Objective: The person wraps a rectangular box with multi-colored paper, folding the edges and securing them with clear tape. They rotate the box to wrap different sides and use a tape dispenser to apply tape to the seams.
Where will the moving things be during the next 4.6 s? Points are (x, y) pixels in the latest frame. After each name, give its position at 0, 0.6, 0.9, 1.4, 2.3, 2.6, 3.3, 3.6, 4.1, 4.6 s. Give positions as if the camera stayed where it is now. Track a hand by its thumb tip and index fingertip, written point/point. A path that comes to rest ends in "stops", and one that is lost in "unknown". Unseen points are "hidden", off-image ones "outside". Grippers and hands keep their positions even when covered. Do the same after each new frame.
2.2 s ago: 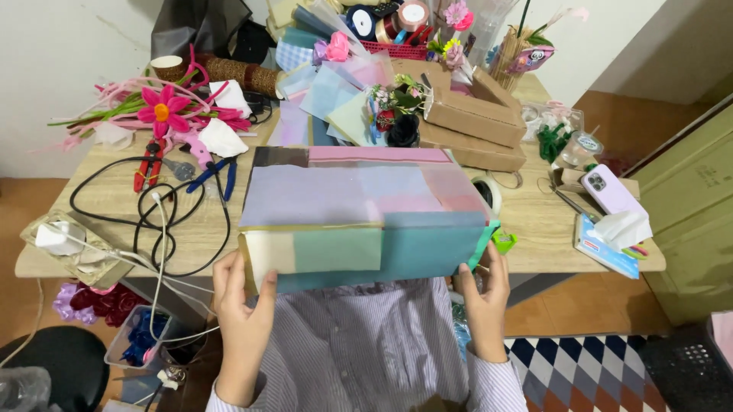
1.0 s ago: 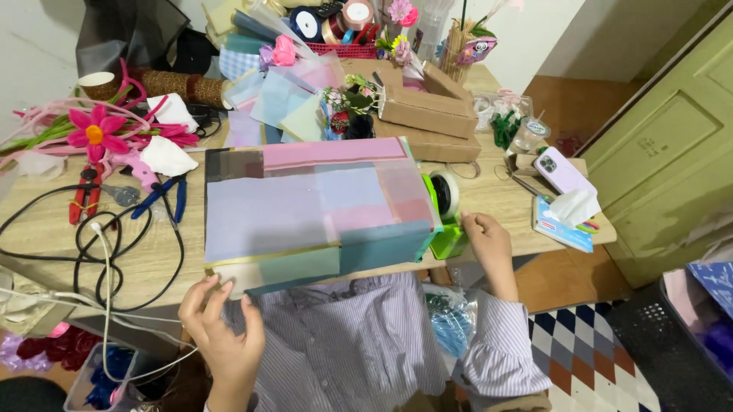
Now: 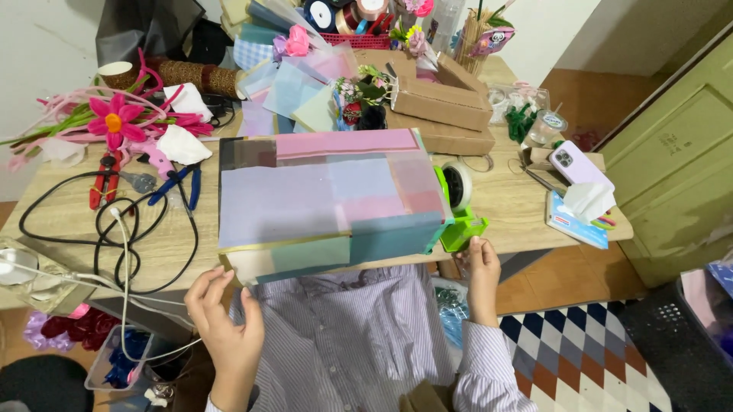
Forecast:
strip of clear tape: (472, 237) (407, 299) (376, 303) (359, 308) (359, 270) (350, 262) (347, 255) (346, 254) hidden hidden
left hand: (241, 292)/(228, 272) (391, 324)/(378, 292) (373, 307)/(372, 304) (352, 306)/(353, 301) (356, 263)/(349, 263) (351, 253)/(346, 253) (349, 247)/(346, 243) (344, 244)/(345, 238) (347, 257)/(343, 236) (355, 251)/(345, 235)
right hand: (476, 238)/(469, 255) (412, 293)/(407, 302) (378, 307)/(376, 313) (353, 315)/(353, 316) (356, 287)/(363, 257) (350, 275)/(369, 270) (352, 264)/(371, 270) (349, 263)/(370, 272) (356, 304)/(367, 311) (383, 301)/(395, 308)

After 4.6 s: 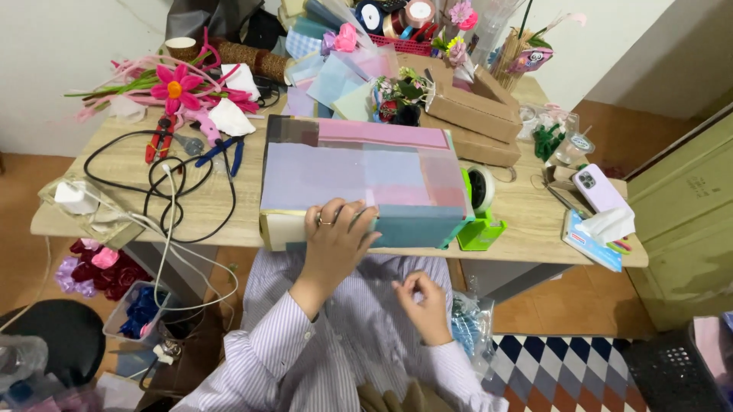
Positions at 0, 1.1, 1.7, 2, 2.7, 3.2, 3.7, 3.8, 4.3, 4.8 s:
box wrapped in multi-colored paper: (363, 183) (368, 184) (369, 215) (369, 203) (356, 201) (358, 199) (356, 200) (356, 200) (362, 182) (365, 186)
left hand: (378, 230)/(372, 212) (291, 198)/(274, 159) (255, 238)/(256, 210) (245, 198)/(257, 173) (252, 169)/(245, 148) (289, 177)/(263, 154) (281, 181)/(262, 173) (282, 186)/(261, 174) (284, 208)/(239, 161) (286, 223)/(254, 177)
right hand: (395, 284)/(406, 292) (443, 228)/(435, 211) (467, 250)/(484, 218) (492, 210)/(471, 176) (454, 189)/(459, 160) (438, 190)/(441, 175) (440, 198)/(440, 191) (439, 202)/(442, 189) (440, 220)/(472, 175) (434, 216)/(454, 190)

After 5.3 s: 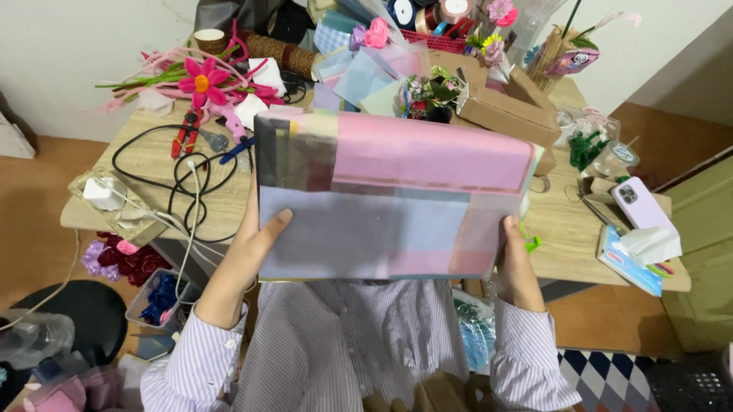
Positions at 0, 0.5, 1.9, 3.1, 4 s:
box wrapped in multi-colored paper: (389, 197) (391, 206) (419, 205) stops
cream paper sheet: (384, 101) (384, 101) (392, 106) (350, 145) (349, 152)
left hand: (293, 210)/(262, 163) (310, 188)/(297, 140) (373, 98)/(377, 106) (310, 123)/(312, 119) (359, 176)/(368, 153)
right hand: (510, 208)/(506, 192) (460, 213)/(457, 170) (433, 244)/(437, 196) (381, 218)/(379, 170) (365, 221)/(363, 195)

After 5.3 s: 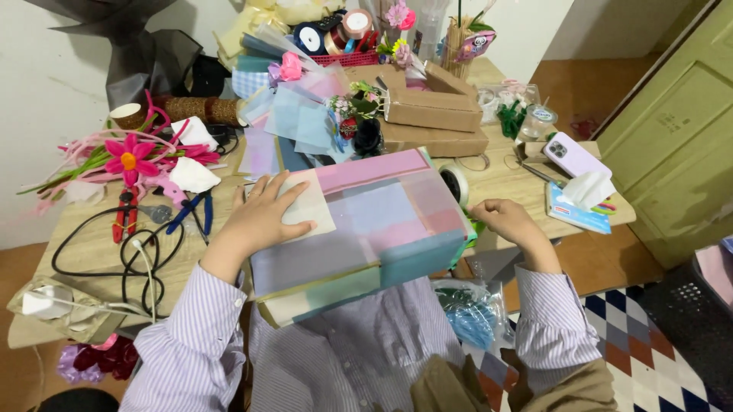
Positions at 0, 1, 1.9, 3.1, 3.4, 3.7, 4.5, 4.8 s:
strip of clear tape: hidden (471, 240) (411, 199) (320, 189) (313, 188) (315, 186) (320, 194) (321, 195)
left hand: (313, 224)/(305, 187) (317, 216)/(306, 186) (322, 222)/(310, 185) (307, 180)/(317, 189) (305, 177)/(322, 184) (306, 177)/(316, 178) (315, 185)/(323, 184) (314, 189)/(322, 186)
right hand: (468, 207)/(470, 218) (476, 234)/(471, 241) (429, 179)/(424, 180) (329, 192)/(318, 186) (324, 196)/(312, 193) (327, 199)/(320, 193) (325, 212)/(335, 197) (325, 213)/(335, 201)

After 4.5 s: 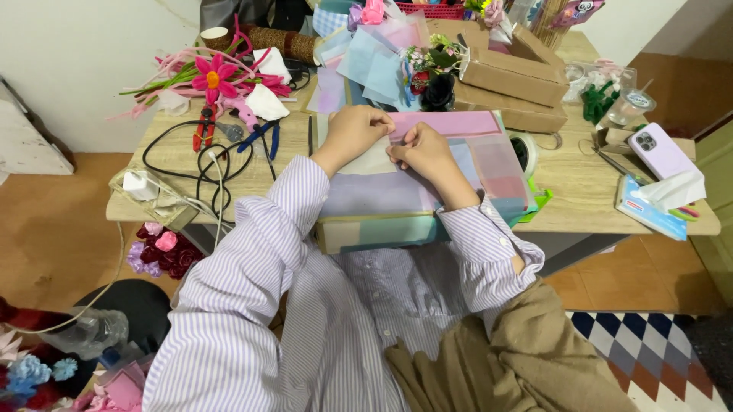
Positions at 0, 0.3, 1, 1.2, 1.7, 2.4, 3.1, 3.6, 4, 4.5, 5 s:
strip of clear tape: hidden hidden hidden hidden hidden hidden hidden (544, 185) (537, 207) (527, 219) (524, 226)
left hand: (386, 128)/(394, 129) (384, 131)/(392, 130) (387, 143)/(390, 127) (389, 160)/(389, 130) (386, 175)/(391, 164) (337, 165)/(336, 129) (329, 163)/(326, 134) (327, 160)/(325, 133) (324, 167)/(321, 140) (328, 173)/(325, 140) (330, 166)/(354, 157)
right hand: (391, 156)/(403, 144) (391, 157)/(402, 147) (402, 138)/(408, 137) (406, 134)/(408, 132) (407, 132)/(405, 127) (407, 138)/(398, 131) (539, 181)/(530, 186) (560, 183)/(548, 196) (544, 214)/(543, 231) (529, 216)/(522, 225) (528, 222)/(523, 232)

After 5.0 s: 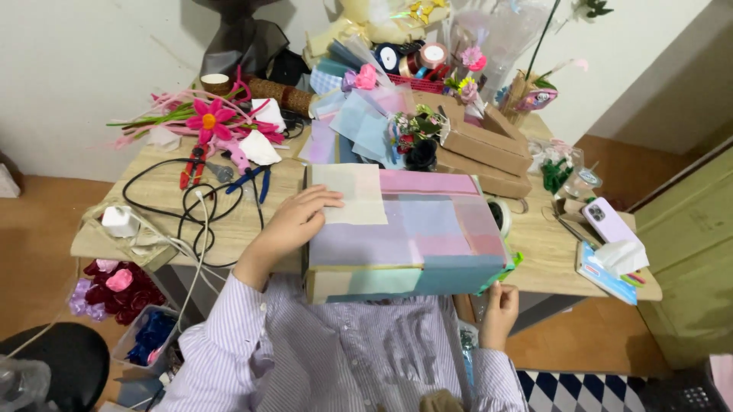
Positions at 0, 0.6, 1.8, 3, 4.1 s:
strip of clear tape: (497, 284) (409, 211) (338, 212) (338, 217) (337, 222)
left hand: (318, 214)/(342, 207) (324, 213)/(332, 224) (330, 214)/(331, 213) (324, 208)/(317, 220) (318, 218)/(319, 203)
right hand: (501, 280)/(495, 289) (411, 212)/(415, 217) (347, 213)/(352, 220) (356, 216)/(350, 198) (359, 224)/(362, 208)

